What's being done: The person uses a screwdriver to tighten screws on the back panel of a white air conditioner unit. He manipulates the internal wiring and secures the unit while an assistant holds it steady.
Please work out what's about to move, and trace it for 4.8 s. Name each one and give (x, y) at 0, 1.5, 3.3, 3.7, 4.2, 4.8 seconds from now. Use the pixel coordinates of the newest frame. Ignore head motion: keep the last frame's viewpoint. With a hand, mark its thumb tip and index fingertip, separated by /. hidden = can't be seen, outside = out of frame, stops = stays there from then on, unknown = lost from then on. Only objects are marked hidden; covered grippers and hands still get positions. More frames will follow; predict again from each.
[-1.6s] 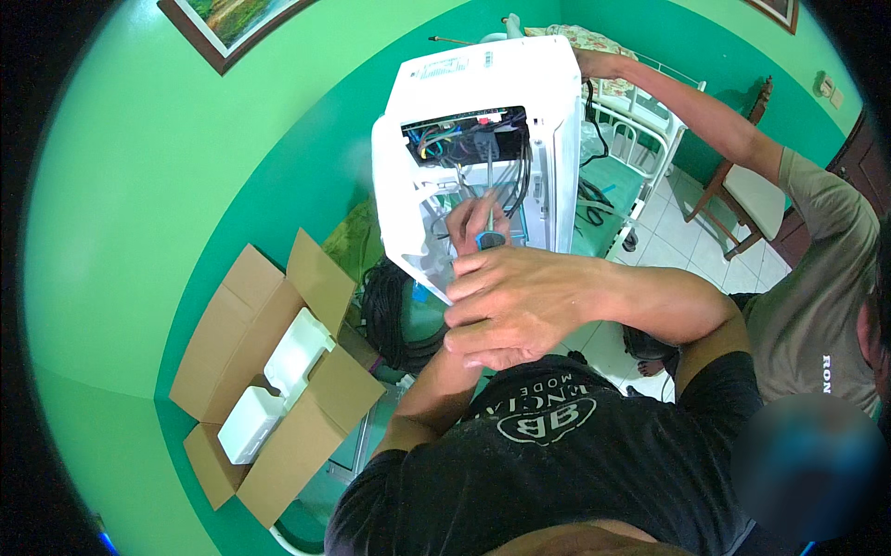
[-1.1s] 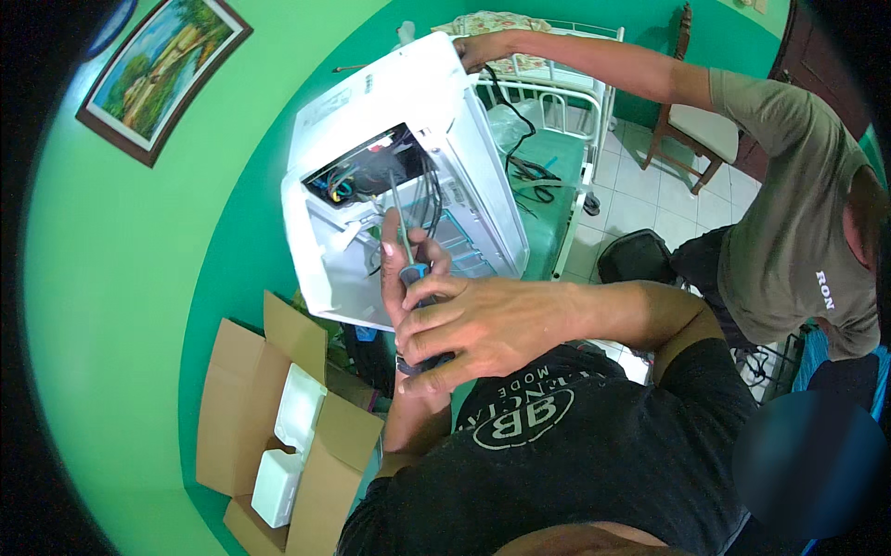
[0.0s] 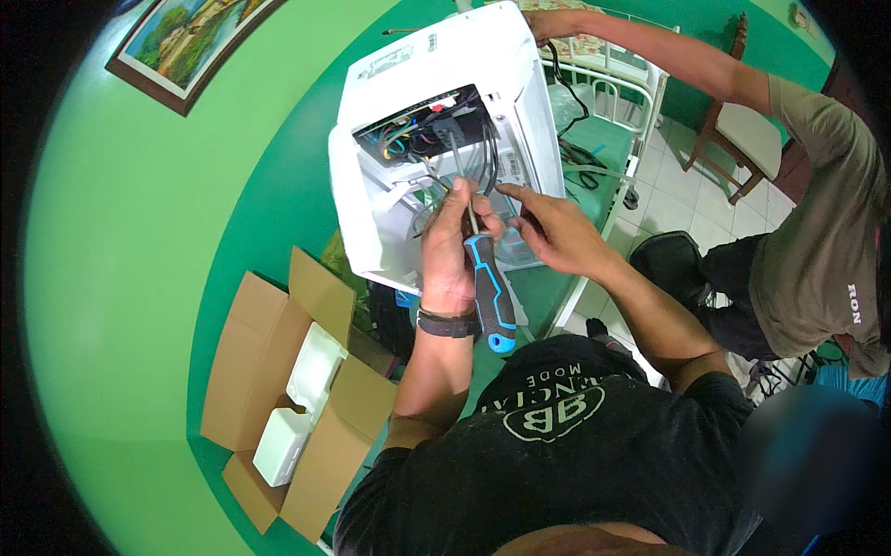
blue and black screwdriver: (477, 242) (493, 253) (488, 253) (478, 258) (473, 239) (460, 217)
black electrical wires: (489, 164) (487, 185) (492, 182) (486, 194) (484, 189) (482, 165)
left hand: (449, 182)/(470, 185) (471, 206)/(482, 209) (476, 191)/(497, 211) (469, 207)/(481, 196) (475, 191)/(468, 177) (480, 177)/(456, 164)
right hand: (520, 228)/(500, 189) (499, 196)/(467, 141) (496, 184)/(486, 170) (495, 218)/(495, 190) (488, 206)/(488, 188) (499, 194)/(499, 181)

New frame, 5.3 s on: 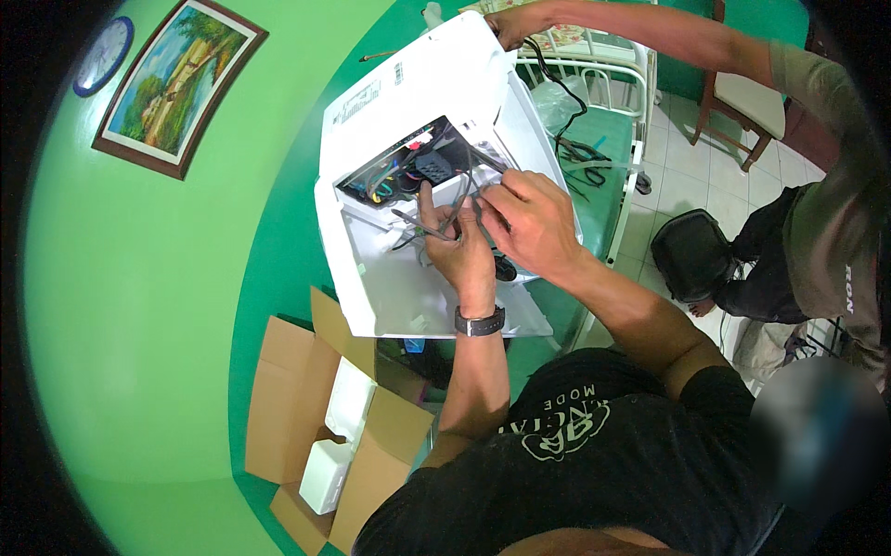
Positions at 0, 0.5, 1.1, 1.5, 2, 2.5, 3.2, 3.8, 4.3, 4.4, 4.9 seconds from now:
blue and black screwdriver: (459, 243) (455, 242) (453, 242) (454, 239) (456, 234) (457, 238) (491, 242) (564, 318) (487, 293) stops
black electrical wires: (471, 186) (462, 187) (461, 182) (464, 171) (463, 173) (455, 178) (467, 162) (472, 164) stops
left hand: (467, 200)/(428, 187) (466, 203)/(424, 191) (464, 211)/(424, 192) (465, 217)/(429, 191) (474, 206)/(437, 190) (471, 209)/(436, 189) (474, 217)/(496, 221) (545, 314)/(562, 286) (495, 299)/(481, 267) (495, 297)/(481, 266) (476, 300)/(488, 271)
right hand: (487, 209)/(493, 200) (475, 204)/(481, 196) (468, 211)/(479, 194) (477, 198)/(474, 177) (479, 196)/(470, 172) (474, 198)/(468, 175) (476, 193)/(470, 166) (488, 190)/(470, 163) (492, 193)/(480, 168) stops

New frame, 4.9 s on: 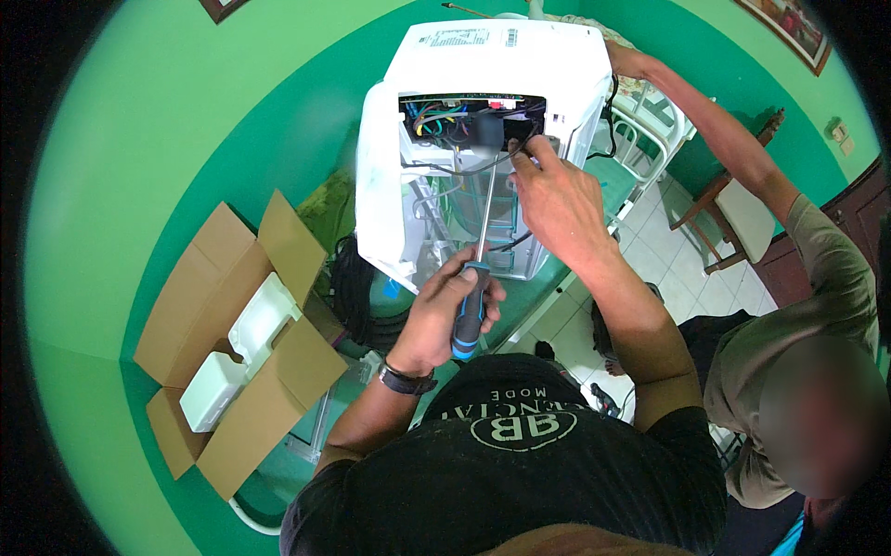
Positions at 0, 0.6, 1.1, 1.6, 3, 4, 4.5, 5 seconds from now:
blue and black screwdriver: (477, 265) (474, 265) (472, 259) (484, 259) (492, 263) (481, 263) (481, 259) (455, 259)
left hand: (467, 268)/(481, 246) (461, 260)/(490, 260) (455, 251)/(490, 246) (473, 244)/(500, 240) (511, 177)/(482, 146) (507, 160)/(476, 153) (504, 157)/(477, 152) (491, 159)/(467, 153)
right hand: (521, 180)/(522, 157) (519, 183)/(520, 157) (518, 183)/(519, 157) (519, 186)/(522, 161) (509, 361)/(486, 359) (484, 361)/(456, 361) (475, 359)/(450, 356) (455, 372)/(423, 364)

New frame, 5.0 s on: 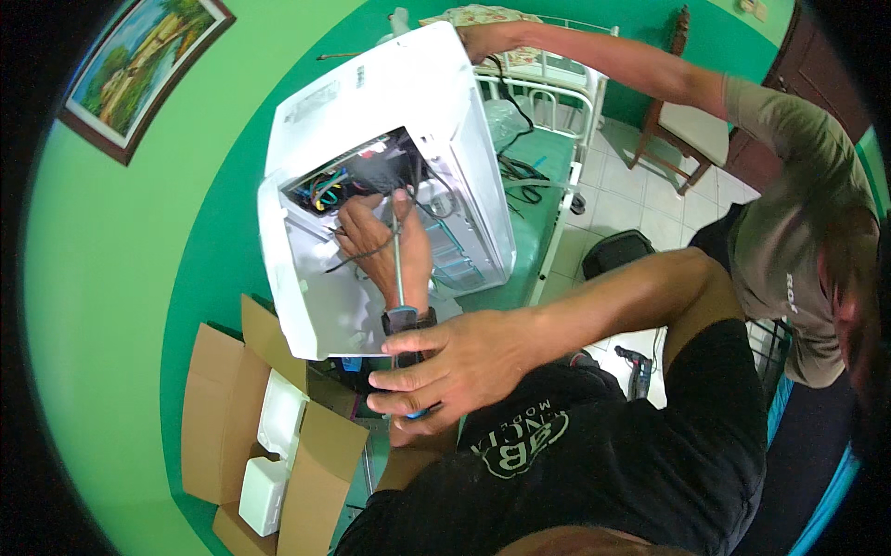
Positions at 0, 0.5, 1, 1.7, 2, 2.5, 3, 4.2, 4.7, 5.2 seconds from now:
blue and black screwdriver: (401, 311) (413, 310) (432, 299) (429, 303) (427, 301) (433, 297) (427, 301) (431, 294) (425, 296) (419, 327)
left hand: (405, 196)/(381, 200) (411, 195)/(387, 201) (419, 189)/(389, 195) (429, 186)/(400, 189) (428, 181)/(400, 187) (425, 179)/(385, 184) (424, 185)/(385, 184) (426, 182)/(390, 184) (422, 183)/(388, 185) (416, 201)/(381, 188)
right hand: (443, 416)/(409, 420) (442, 395)/(416, 422) (441, 391)/(427, 380) (413, 367)/(426, 339) (425, 345)/(428, 332) (451, 303)/(431, 316) (436, 292)/(417, 323) (445, 272)/(418, 313) (443, 266)/(414, 306) (422, 312)/(412, 345)

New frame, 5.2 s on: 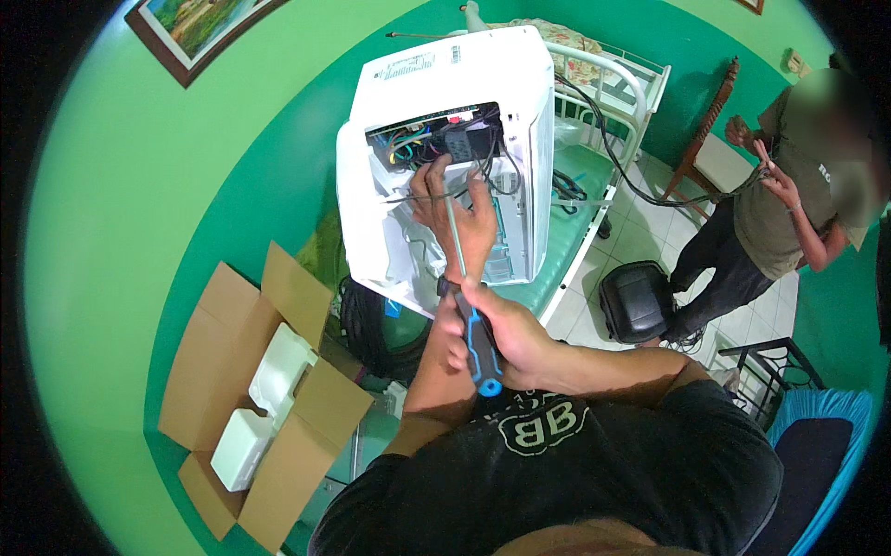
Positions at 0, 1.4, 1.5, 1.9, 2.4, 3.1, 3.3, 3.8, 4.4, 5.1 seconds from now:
blue and black screwdriver: (465, 286) (520, 189) (520, 189) (559, 198) (552, 199) (549, 195) (559, 191) (517, 188) (487, 191) (469, 176)
black electrical wires: (500, 163) (494, 191) (495, 197) (517, 199) (513, 200) (515, 194) (520, 193) (501, 188) (475, 172) (474, 158)
left hand: (476, 178)/(447, 160) (477, 260)/(442, 208) (473, 259)/(432, 215) (469, 247)/(468, 229) (504, 250)/(506, 241) (531, 268)/(525, 259) (497, 254)/(497, 243) (490, 201)/(488, 206) (458, 192)/(456, 190) (459, 185)/(429, 166)
right hand: (471, 273)/(454, 303) (503, 227)/(496, 195) (502, 227)/(497, 199) (524, 203)/(512, 191) (518, 204)/(510, 183) (519, 200)/(514, 174) (529, 196)/(519, 175) (518, 207)/(523, 191) (502, 207)/(504, 190) (488, 189)/(493, 177)

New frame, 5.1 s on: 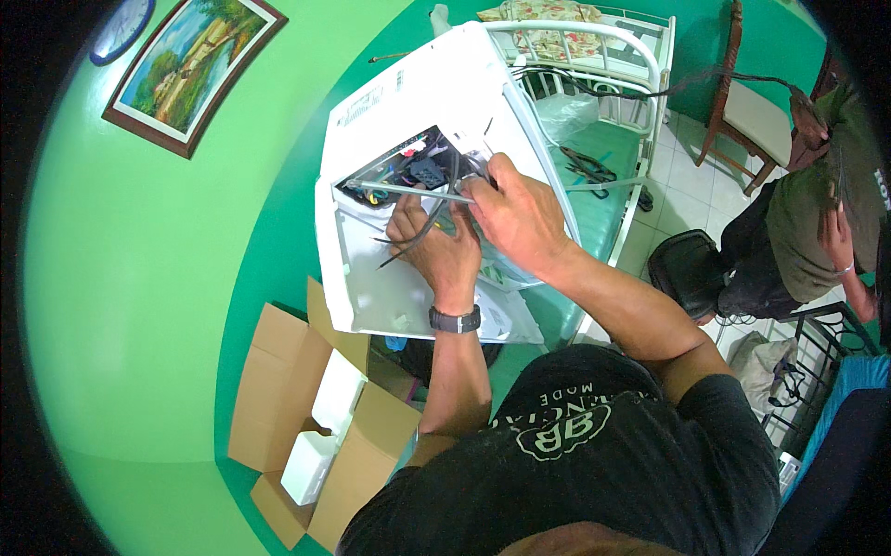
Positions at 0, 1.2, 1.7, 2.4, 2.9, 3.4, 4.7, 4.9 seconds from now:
blue and black screwdriver: (457, 197) (460, 193) (482, 169) (472, 172) (473, 162) (498, 184) (493, 296) (490, 295)
black electrical wires: (457, 178) (472, 186) (478, 181) (475, 177) (480, 169) (479, 180) stops
left hand: (456, 204)/(420, 191) (459, 204)/(431, 192) (471, 197)/(443, 188) (465, 191)/(436, 184) (466, 190)/(438, 183) (470, 191)/(436, 183) (450, 199)/(435, 190) (456, 200)/(436, 190)
right hand: (478, 207)/(482, 193) (483, 194)/(486, 182) (492, 183)/(484, 165) (481, 186)/(480, 170) (486, 180)/(483, 166) (499, 222)/(509, 196) (484, 296)/(471, 268) (485, 286)/(479, 263)

